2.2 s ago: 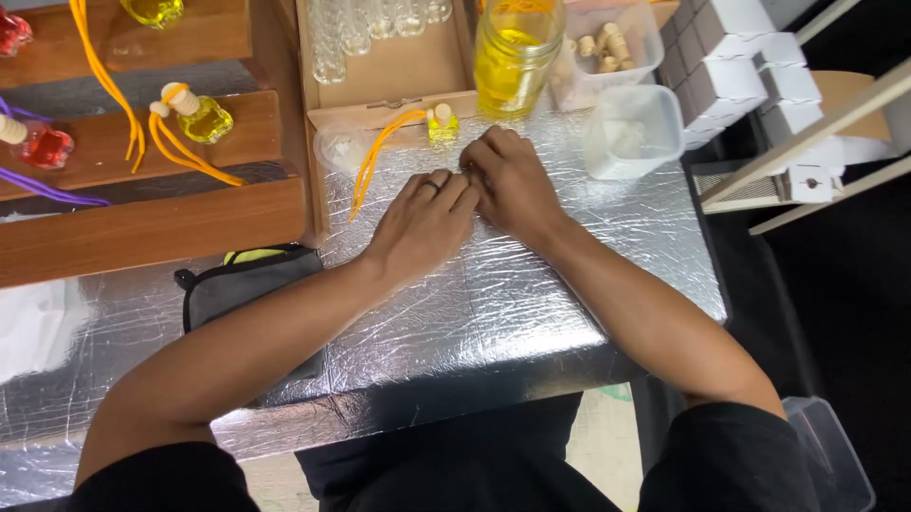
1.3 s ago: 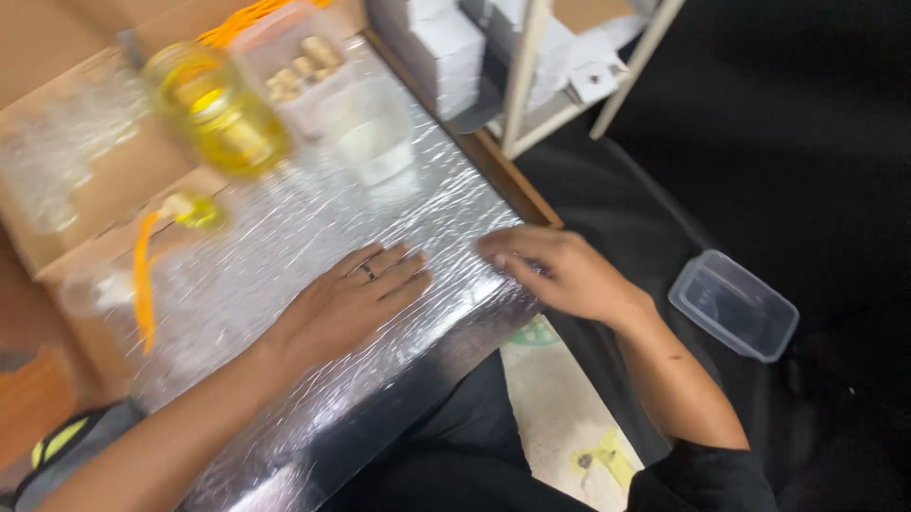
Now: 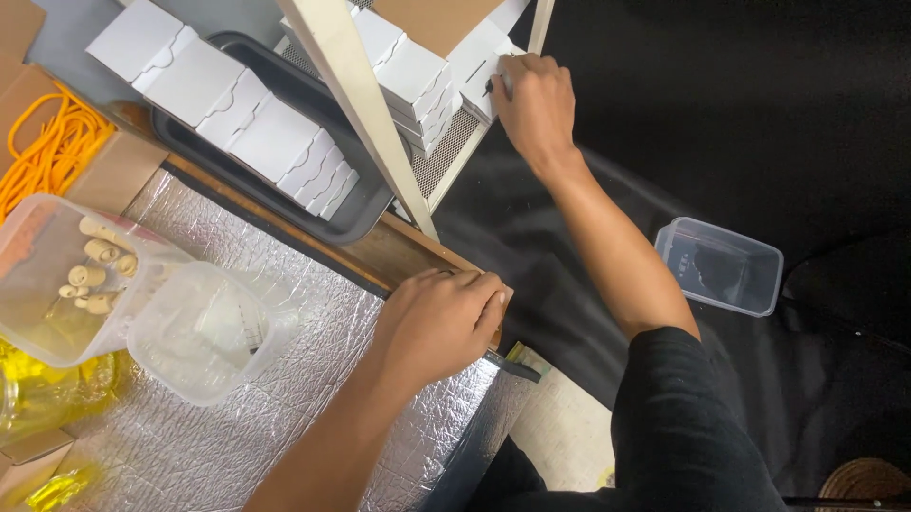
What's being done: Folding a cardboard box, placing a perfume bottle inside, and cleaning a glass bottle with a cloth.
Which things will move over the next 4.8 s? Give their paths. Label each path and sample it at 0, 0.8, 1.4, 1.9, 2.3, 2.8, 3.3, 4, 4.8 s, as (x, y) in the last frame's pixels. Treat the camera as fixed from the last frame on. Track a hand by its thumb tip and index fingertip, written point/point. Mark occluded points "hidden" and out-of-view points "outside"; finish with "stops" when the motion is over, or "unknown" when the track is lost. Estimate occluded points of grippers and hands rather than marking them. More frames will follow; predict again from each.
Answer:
small folding cardboard box: (481, 65) (575, 176) (646, 388) outside outside outside outside outside outside
left hand: (495, 295)/(491, 306) (508, 287)/(505, 228) (563, 399)/(551, 370) outside outside outside outside outside outside
right hand: (504, 80)/(511, 85) (618, 195)/(621, 173) (769, 354)/(737, 335) (427, 499)/(408, 480) outside outside outside outside outside

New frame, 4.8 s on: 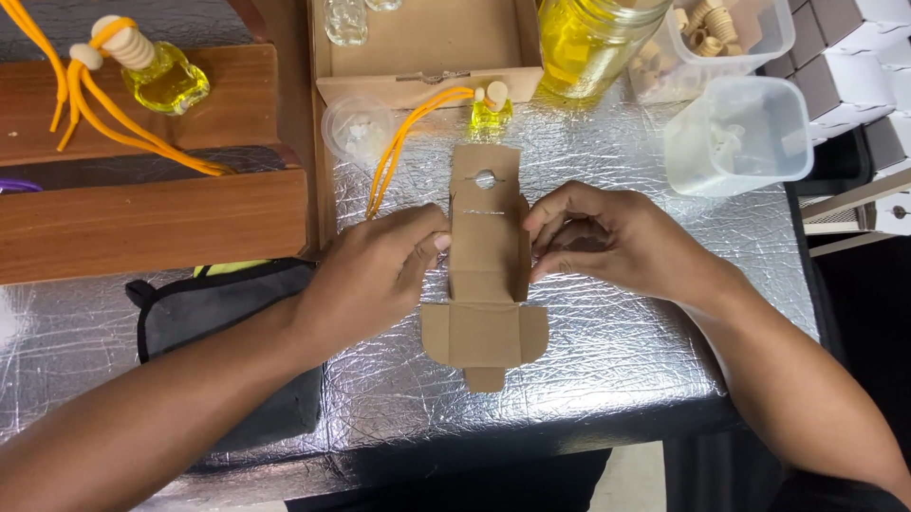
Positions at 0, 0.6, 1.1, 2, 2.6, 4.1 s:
left hand: (433, 232)/(442, 253) (466, 295)/(449, 248) (468, 276)/(441, 247) (460, 282)/(438, 246) (463, 282)/(455, 206) (461, 285)/(461, 203)
right hand: (539, 275)/(527, 232) (545, 283)/(528, 225) (536, 278)/(527, 222) (533, 286)/(522, 207) (526, 285)/(516, 208) (529, 283)/(515, 203)

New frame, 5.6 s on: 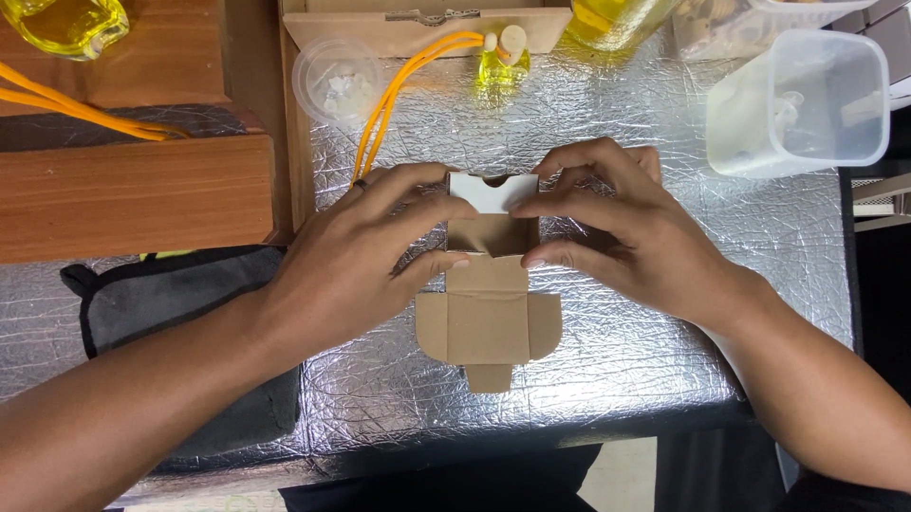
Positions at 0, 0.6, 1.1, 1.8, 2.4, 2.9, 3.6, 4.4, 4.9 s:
small folding cardboard box: (491, 263) (485, 271) (493, 264) (526, 285) (508, 278) (503, 267) (521, 273) (507, 248) (515, 248)
left hand: (459, 257)/(464, 217) (462, 272)/(470, 204) (457, 277)/(456, 170) (452, 315)/(483, 210) (466, 318)/(485, 216) (470, 317)/(471, 224) (465, 338)/(461, 255) (480, 347)/(480, 237) (471, 348)/(480, 241)
right hand: (538, 272)/(519, 212) (527, 281)/(500, 198) (536, 277)/(533, 176) (546, 268)/(513, 222) (513, 330)/(494, 244) (507, 380)/(489, 302) (549, 342)/(519, 227) (569, 347)/(542, 250) (572, 352)/(546, 259)

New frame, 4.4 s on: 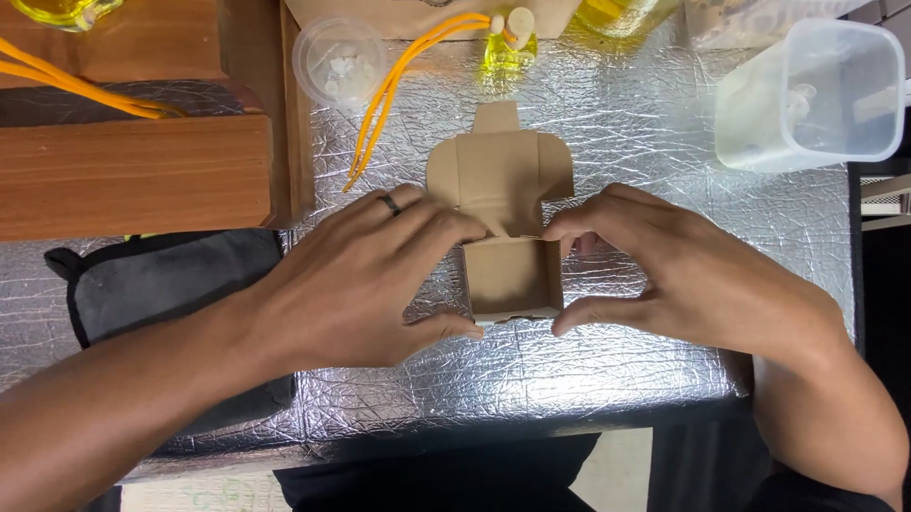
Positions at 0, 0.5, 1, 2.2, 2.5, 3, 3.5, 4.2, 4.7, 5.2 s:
small folding cardboard box: (507, 239) (515, 240) (515, 250) (509, 228) (508, 227) (507, 225) (504, 223) (505, 219) (499, 217) (499, 210)
left hand: (477, 339)/(480, 228) (468, 340)/(480, 232) (477, 335)/(516, 232) (472, 277)/(455, 148) (467, 274)/(445, 212) (461, 279)/(457, 200) (458, 274)/(461, 175) (457, 271)/(469, 180) (449, 267)/(457, 172) (453, 263)/(452, 185)
right hand: (568, 341)/(543, 242) (570, 346)/(546, 252) (563, 344)/(550, 266) (558, 302)/(540, 192) (561, 297)/(537, 186) (576, 276)/(548, 188) (564, 254)/(538, 187) (554, 280)/(544, 176) (549, 281)/(544, 175) (560, 293)/(538, 161)

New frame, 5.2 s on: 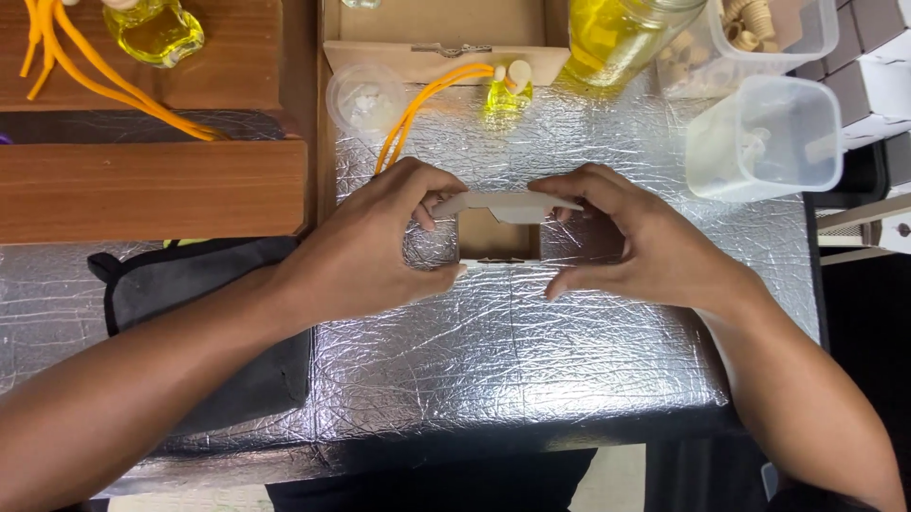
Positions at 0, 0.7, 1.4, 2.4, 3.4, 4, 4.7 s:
small folding cardboard box: (500, 228) (498, 218) (494, 218) (496, 181) (509, 187) (503, 184) (493, 184)
small yellow perfume bottle with orange cord: (510, 92) (510, 92) (501, 96) (559, 417) (503, 202) (496, 206) (488, 202)
left hand: (459, 273)/(459, 206) (457, 263)/(457, 194) (455, 260)/(454, 198) (460, 238)/(451, 155) (445, 246)/(470, 181) (456, 247)/(481, 163) (447, 243)/(455, 214)
right hand: (554, 302)/(534, 186) (650, 166)/(642, 151) (501, 84)/(508, 65) (595, 472)/(551, 436) (523, 222)/(529, 180) (525, 211)/(528, 180) (536, 205)/(516, 184)

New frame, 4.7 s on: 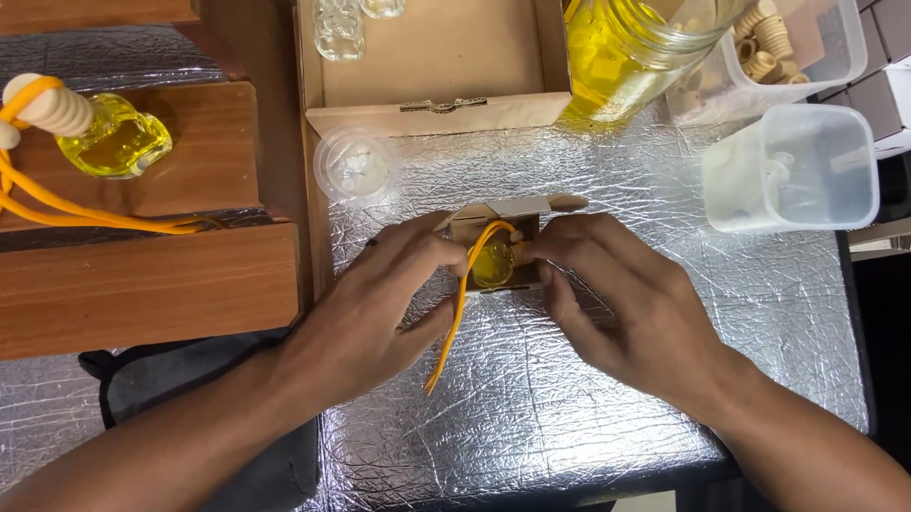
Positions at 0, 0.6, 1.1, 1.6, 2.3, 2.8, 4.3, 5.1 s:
left hand: (455, 310)/(461, 281) (455, 312)/(470, 266) (454, 305)/(474, 262) (446, 316)/(491, 249) (454, 322)/(474, 231) (464, 306)/(474, 235) (467, 304)/(479, 260) (459, 310)/(499, 255)
right hand: (550, 276)/(526, 254) (499, 322)/(493, 291) (502, 318)/(487, 286) (489, 324)/(439, 337) (454, 308)/(436, 318) (516, 276)/(504, 270) (546, 292)/(540, 270) (537, 296)/(529, 222)

